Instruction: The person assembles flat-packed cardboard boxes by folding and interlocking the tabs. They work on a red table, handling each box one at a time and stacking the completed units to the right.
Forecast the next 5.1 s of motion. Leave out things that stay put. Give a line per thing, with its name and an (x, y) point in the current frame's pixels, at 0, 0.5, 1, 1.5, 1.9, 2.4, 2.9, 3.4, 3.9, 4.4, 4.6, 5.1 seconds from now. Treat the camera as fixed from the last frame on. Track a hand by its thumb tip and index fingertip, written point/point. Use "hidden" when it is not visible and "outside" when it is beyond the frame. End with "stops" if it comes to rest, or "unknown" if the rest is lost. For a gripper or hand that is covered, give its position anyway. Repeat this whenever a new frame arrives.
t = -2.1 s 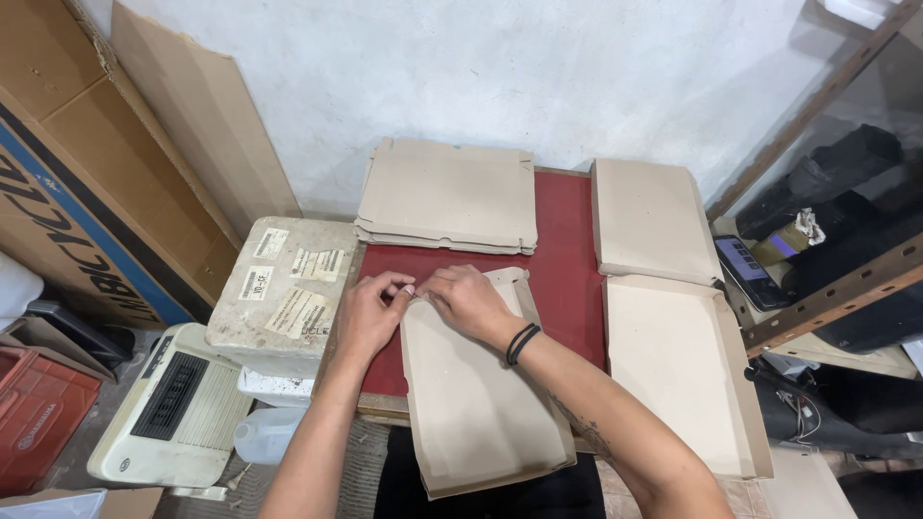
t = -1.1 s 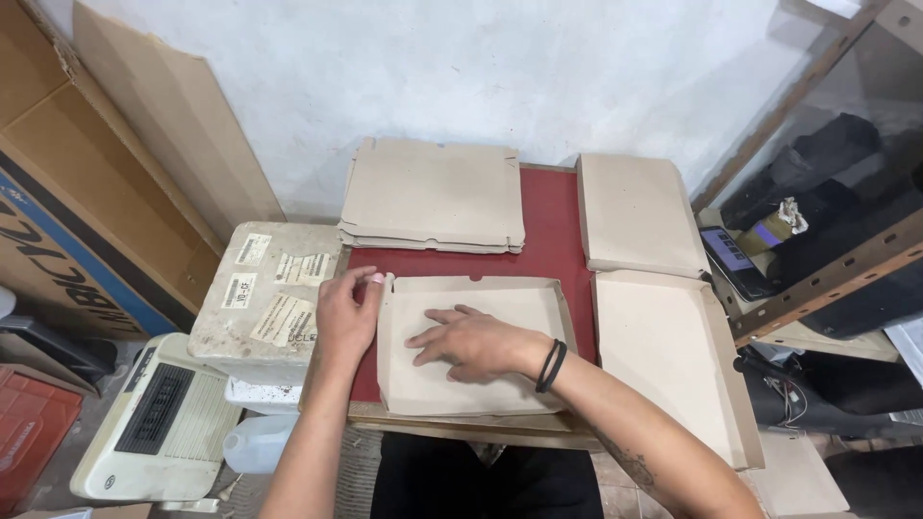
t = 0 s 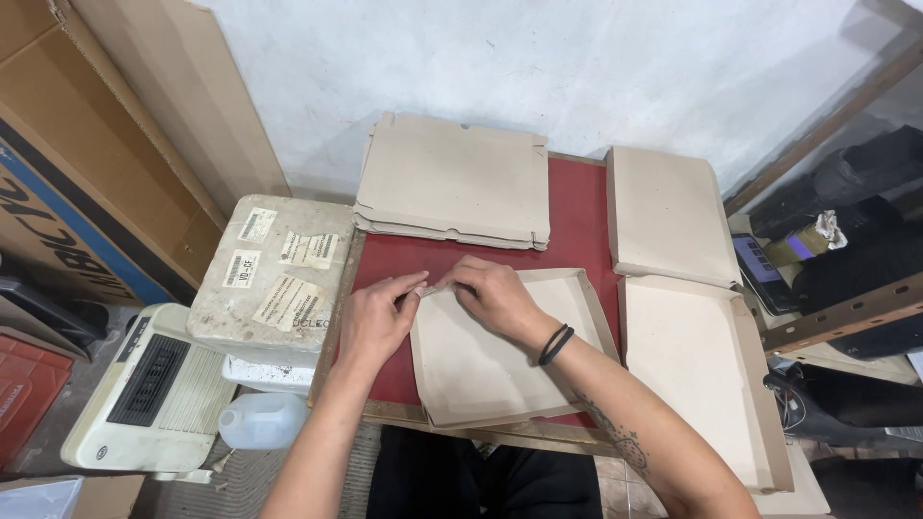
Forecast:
brown cardboard box tray: (508, 347) (508, 349) (488, 340) (562, 305) (802, 280) (829, 341) (774, 376) (738, 402) (716, 389) (722, 394) (723, 396) (732, 397)
brown cardboard box tray: (699, 379) (699, 379) (699, 379) (699, 379) (699, 379) (698, 404) (699, 425) (691, 403) hidden hidden hidden hidden
left hand: (414, 291)/(428, 280) (418, 288)/(426, 262) (409, 303)/(419, 271) (437, 286)/(435, 277) (677, 487)/(666, 430) (654, 500)/(660, 481) (653, 503)/(653, 487) (664, 482)/(659, 460) (656, 474)/(627, 431) (643, 461)/(632, 426) (640, 461)/(642, 419) (643, 461)/(645, 418)
right hand: (455, 289)/(443, 287) (454, 288)/(439, 280) (490, 271)/(477, 262) (663, 294)/(644, 284) outside/(922, 306) outside/(920, 364) (878, 440)/(856, 407) (779, 473)/(750, 448) (734, 476)/(722, 444) (718, 478)/(711, 447) (719, 479)/(712, 450) (726, 482)/(716, 453)

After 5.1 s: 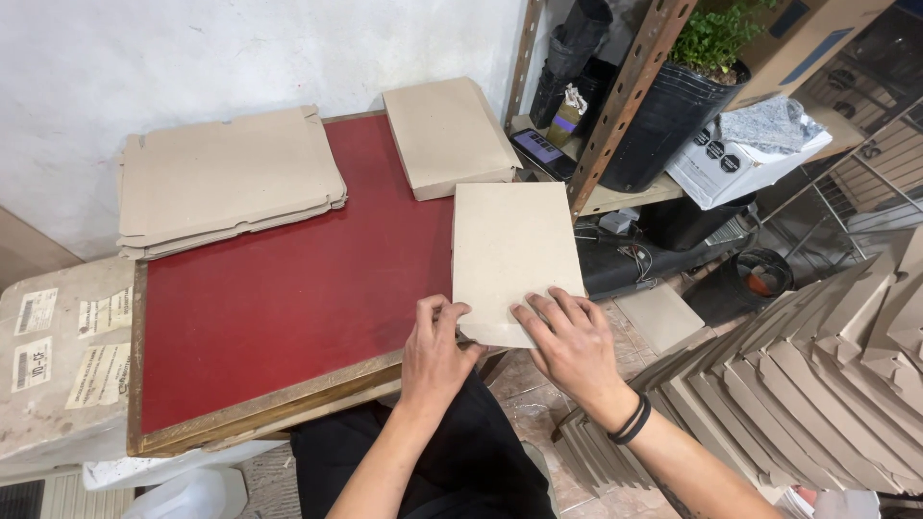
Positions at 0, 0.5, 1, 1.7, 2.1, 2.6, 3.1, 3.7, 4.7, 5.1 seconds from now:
left hand: (482, 349)/(464, 312) (474, 349)/(462, 314) (473, 344)/(465, 313) (462, 335)/(464, 310) (472, 339)/(464, 309) (510, 353)/(515, 294) (517, 354)/(528, 301) (535, 352)/(549, 289) (514, 352)/(558, 318) (510, 314)/(489, 261)
right hand: (531, 329)/(516, 311) (528, 333)/(516, 313) (550, 348)/(546, 307) (549, 346)/(548, 313) (566, 348)/(592, 321) (570, 351)/(569, 339) (561, 348)/(565, 342) (563, 347)/(572, 331) (578, 329)/(591, 292) (580, 339)/(597, 299)

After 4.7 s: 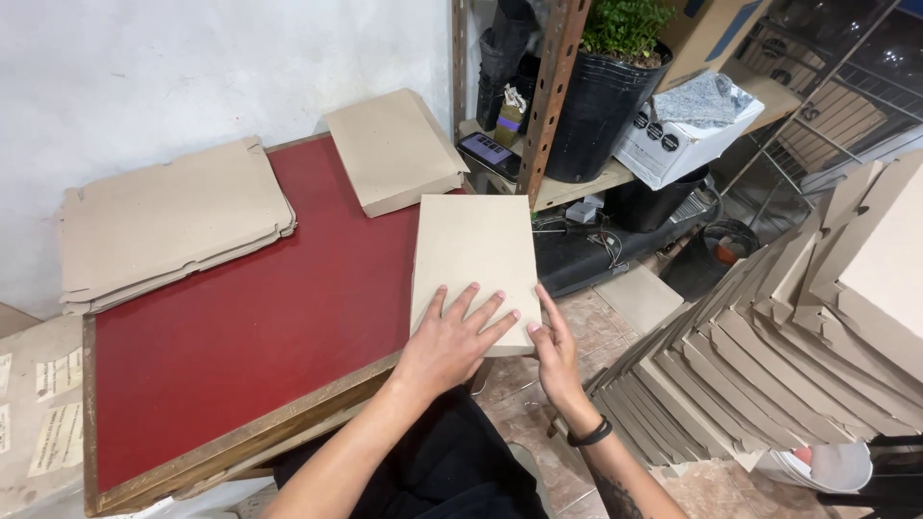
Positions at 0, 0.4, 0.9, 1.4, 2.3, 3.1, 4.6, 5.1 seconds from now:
brown cardboard box tray: (476, 271) (481, 267) (429, 232) (401, 157) (386, 134) stops
die-cut brown cardboard box blank: (176, 219) (176, 219) (176, 219) (176, 219) (176, 219) (170, 214) (225, 290) (319, 368)
left hand: (480, 353)/(516, 313) (463, 316)/(439, 266) (396, 282)/(359, 234) (327, 303)/(309, 274) (334, 315)/(321, 295) (219, 258)/(214, 240) (276, 324)/(281, 311) (287, 320)/(289, 294)
right hand: (538, 321)/(548, 282) (544, 330)/(558, 289) (497, 282)/(498, 241) (477, 173)/(473, 159) (444, 154)/(456, 152) (330, 251)/(325, 244) (338, 242)/(332, 236) (335, 266)/(320, 246)

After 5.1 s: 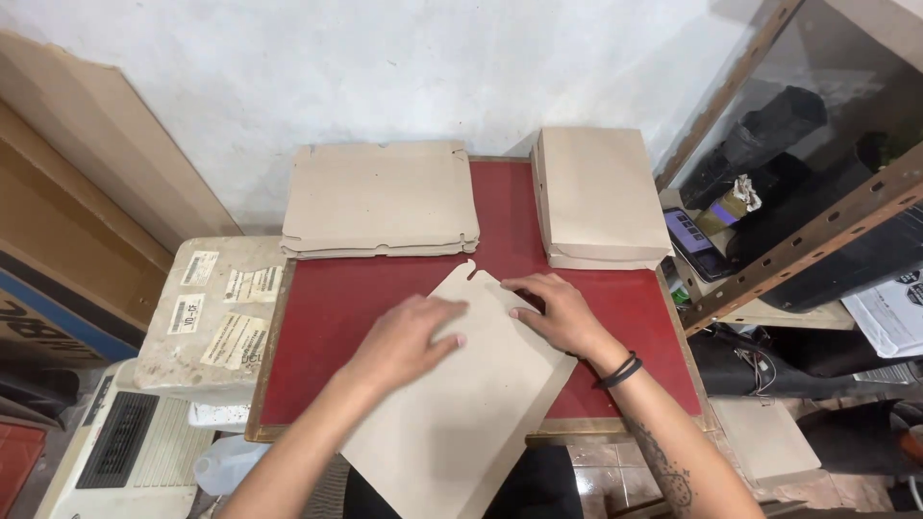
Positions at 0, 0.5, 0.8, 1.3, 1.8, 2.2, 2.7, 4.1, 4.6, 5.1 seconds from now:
die-cut brown cardboard box blank: (459, 396) (498, 392) (491, 392) (491, 390) (497, 392) (497, 391) (497, 390) (506, 391) stops
left hand: (461, 350)/(467, 322) (446, 311)/(441, 270) (443, 313)/(443, 271) (445, 309)/(456, 280) (454, 305)/(462, 272) (457, 303)/(463, 272) (458, 303)/(453, 282) (443, 292)/(449, 291) (441, 292)/(450, 280) (443, 291)/(452, 278)
right hand: (514, 310)/(506, 282) (495, 293)/(476, 271) (490, 296)/(469, 285) (487, 298)/(469, 288) (487, 298)/(468, 288) (489, 297)/(468, 285) (488, 297)/(467, 283) (463, 287)/(464, 287) (460, 289)/(465, 288) (457, 290)/(456, 284)

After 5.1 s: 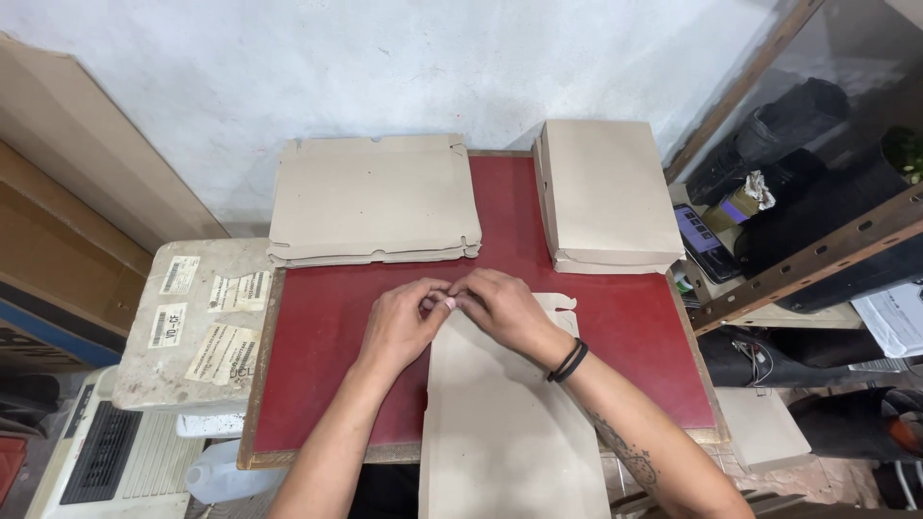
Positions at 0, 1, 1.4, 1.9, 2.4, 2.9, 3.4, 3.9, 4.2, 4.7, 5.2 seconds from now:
die-cut brown cardboard box blank: (512, 411) (530, 386) (529, 374) (526, 377) (527, 380) (512, 374) (511, 384) (510, 395) (504, 402) (505, 404) (512, 408)
left hand: (442, 303)/(451, 289) (428, 312)/(435, 284) (426, 316)/(432, 289) (426, 311)/(437, 293) (435, 310)/(450, 301) (414, 301)/(427, 291) (436, 308)/(432, 286) (430, 316)/(431, 282) (425, 319)/(430, 283) (432, 312)/(443, 293) (440, 314)/(448, 296)
right hand: (457, 302)/(455, 294) (501, 384)/(479, 369) (488, 341)/(472, 321) (473, 308)/(461, 297) (470, 309)/(460, 302) (468, 319)/(473, 314) (486, 413)/(459, 402) (474, 307)/(465, 284) (470, 306)/(457, 283) (468, 306)/(459, 297) (468, 309)/(472, 298)

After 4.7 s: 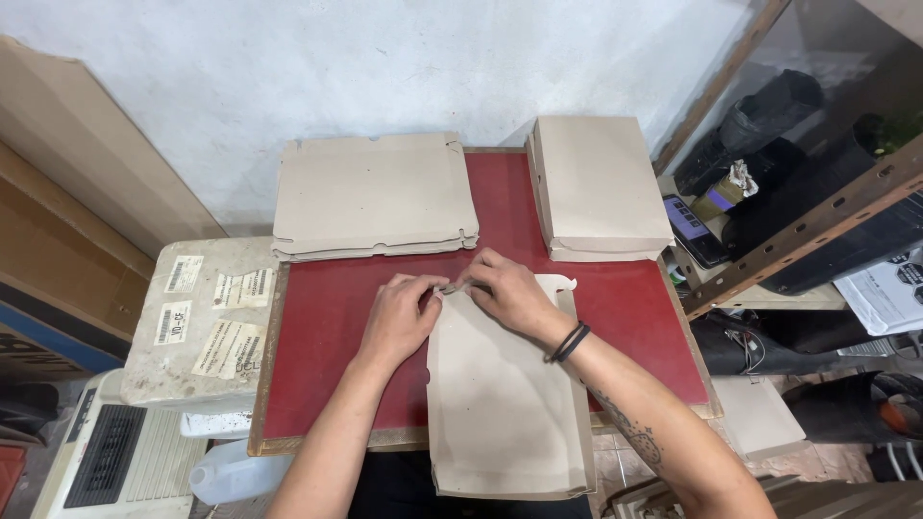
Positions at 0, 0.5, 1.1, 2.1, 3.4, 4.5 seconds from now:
die-cut brown cardboard box blank: (508, 386) (515, 390) (530, 348) (529, 354) (529, 364) (660, 350)
left hand: (435, 300)/(446, 282) (443, 300)/(450, 284) (434, 293)/(431, 272) (430, 301)/(442, 290) (433, 290)/(427, 277) (434, 292)/(429, 292)
right hand: (470, 294)/(461, 285) (469, 297)/(474, 286) (476, 370)/(455, 361) (477, 293)/(461, 292) (516, 374)/(510, 350) (630, 354)/(637, 320)

